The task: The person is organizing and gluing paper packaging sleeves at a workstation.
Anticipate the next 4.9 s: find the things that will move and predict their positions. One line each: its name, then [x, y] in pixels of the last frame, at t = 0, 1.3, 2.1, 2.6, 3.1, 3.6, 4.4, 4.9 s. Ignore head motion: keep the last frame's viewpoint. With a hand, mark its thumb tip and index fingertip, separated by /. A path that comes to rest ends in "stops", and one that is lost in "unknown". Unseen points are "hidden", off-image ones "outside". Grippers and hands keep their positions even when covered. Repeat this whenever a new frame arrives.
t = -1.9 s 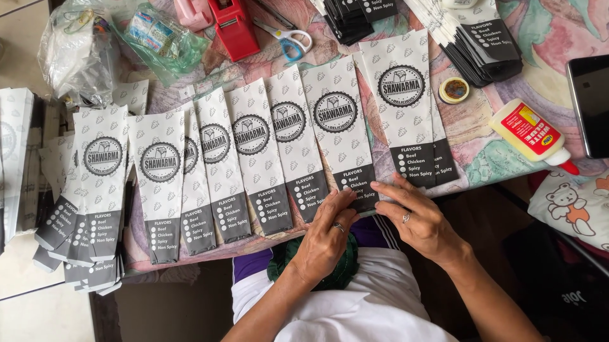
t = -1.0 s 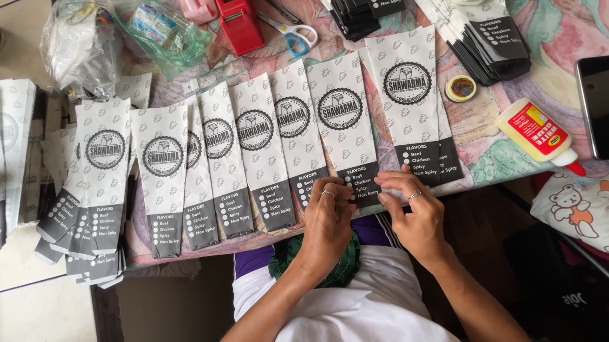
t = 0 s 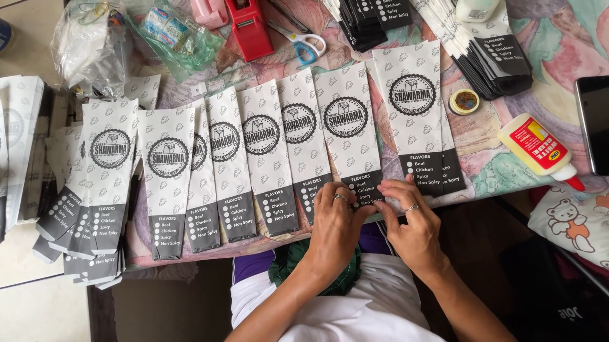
shawarma paper sleeve: [350, 136] [402, 120] stops
shawarma paper sleeve: [304, 143] [345, 134] [349, 139] [349, 138] [348, 137] [348, 138] stops
left hand: [374, 209]/[354, 210] [356, 225]/[355, 210] [346, 223]/[356, 220] [359, 211]/[353, 219] [346, 207]/[350, 205] [360, 213]/[350, 205] [356, 214]/[348, 206] [317, 204]/[316, 187]
right hand: [373, 200]/[381, 193] [372, 221]/[368, 206] [384, 214]/[382, 208] [377, 206]/[388, 214] [377, 202]/[381, 201] [381, 196]/[381, 199] [371, 204]/[379, 203] [375, 212]/[370, 197]

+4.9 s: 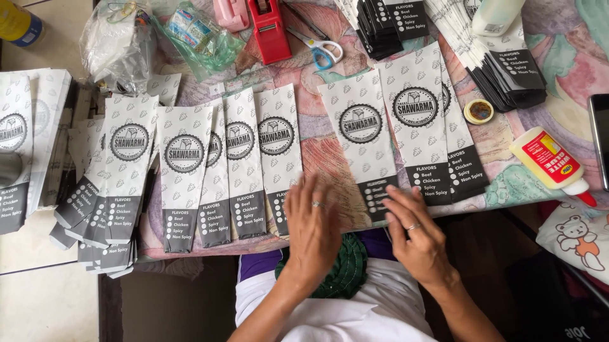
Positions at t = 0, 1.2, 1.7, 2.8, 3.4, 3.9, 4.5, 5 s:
shawarma paper sleeve: [366, 144] [400, 130] stops
shawarma paper sleeve: [279, 158] [349, 144] [350, 145] [349, 144] [348, 144] [348, 146] [362, 142] [396, 131]
shawarma paper sleeve: [244, 163] [244, 163] [244, 163] [244, 163] [244, 163] [244, 163] [267, 157] [340, 150]
left hand: [331, 204]/[332, 186] [357, 227]/[359, 214] [357, 224]/[355, 223] [347, 212]/[347, 205] [354, 217]/[342, 200] [362, 216]/[346, 199] [334, 201]/[294, 175] [356, 238]/[338, 196]
right hand: [389, 213]/[384, 199] [377, 226]/[377, 211] [379, 218]/[376, 215] [374, 206]/[379, 203] [360, 210]/[378, 201] [370, 208]/[378, 204] [387, 207]/[380, 199] [378, 222]/[376, 207]

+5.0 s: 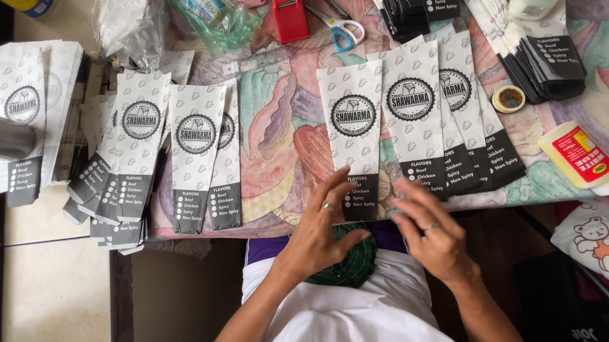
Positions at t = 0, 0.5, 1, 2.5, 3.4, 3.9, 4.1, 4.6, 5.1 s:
shawarma paper sleeve: [356, 139] [359, 134] [359, 133] [354, 136] [350, 141] [350, 141] [347, 141] [354, 144] [391, 132]
shawarma paper sleeve: [226, 154] [226, 154] [226, 154] [226, 154] [226, 154] [226, 154] [226, 154] [226, 155] [332, 143]
left hand: [368, 230]/[353, 186] [360, 217]/[361, 205] [360, 218]/[357, 215] [376, 210]/[351, 202] [379, 206]/[354, 183] [357, 205]/[353, 192] [359, 214]/[356, 196] [291, 185]/[246, 160] [384, 217]/[357, 162]
right hand: [393, 215]/[392, 199] [377, 217]/[377, 203] [382, 215]/[377, 212] [372, 204]/[377, 201] [371, 203]/[379, 204] [368, 206]/[378, 200] [373, 208]/[372, 202] [378, 211]/[365, 199] [405, 206]/[389, 198]

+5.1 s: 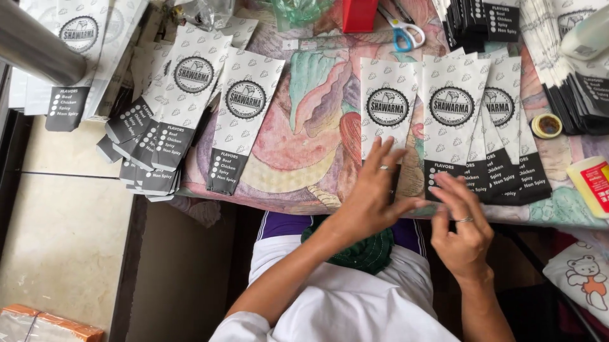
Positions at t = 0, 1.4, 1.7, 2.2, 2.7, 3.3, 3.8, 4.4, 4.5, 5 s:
shawarma paper sleeve: [385, 128] [383, 133] [385, 135] [389, 134] [391, 133] [391, 133] [388, 134] [404, 134] [416, 133] [415, 131]
shawarma paper sleeve: [239, 121] [239, 121] [239, 121] [239, 121] [239, 121] [239, 121] [239, 121] [235, 122] [236, 123] [356, 133]
left hand: [423, 205]/[407, 150] [368, 197]/[372, 189] [375, 207]/[373, 199] [396, 207]/[376, 191] [379, 202]/[375, 190] [384, 202]/[375, 184] [371, 198]/[375, 189] [272, 147]/[252, 126] [269, 148]/[238, 124] [402, 180]/[376, 138]
right hand: [446, 198]/[434, 187] [395, 202]/[401, 211] [387, 202]/[400, 191] [403, 202]/[406, 193] [392, 200]/[404, 190] [403, 201]/[405, 189] [395, 203]/[396, 189] [413, 198]/[413, 187] [424, 197]/[427, 187] [410, 198]/[411, 187]

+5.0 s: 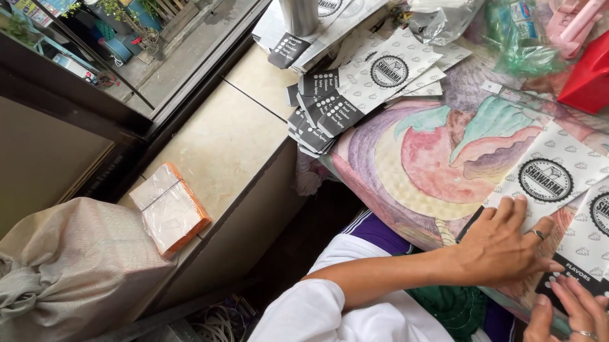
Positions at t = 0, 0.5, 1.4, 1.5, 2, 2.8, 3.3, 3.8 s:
shawarma paper sleeve: [526, 198] [538, 199] [544, 204] [543, 205] [543, 205] [543, 203] [541, 203] [546, 206]
left hand: [558, 271]/[546, 214] [455, 239]/[458, 235] [483, 259]/[488, 261] [481, 256]/[486, 259] [485, 256]/[473, 257] [491, 256]/[482, 249] [507, 256]/[492, 240] [489, 256]/[490, 245]
right hand: [549, 292]/[558, 283] [487, 269]/[501, 258] [504, 276]/[509, 275] [507, 276]/[509, 276] [515, 269]/[517, 279] [513, 268]/[524, 276] [521, 270]/[523, 271] [513, 265]/[531, 275]

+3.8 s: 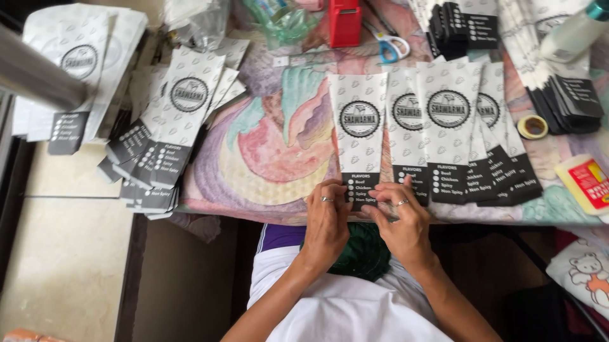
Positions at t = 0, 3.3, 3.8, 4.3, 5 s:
shawarma paper sleeve: [360, 140] [343, 140] [347, 139] [381, 135] [378, 132]
left hand: [351, 203]/[344, 196] [347, 151]/[332, 153] [352, 157]/[335, 159] [334, 220]/[345, 207] [331, 239]/[325, 240]

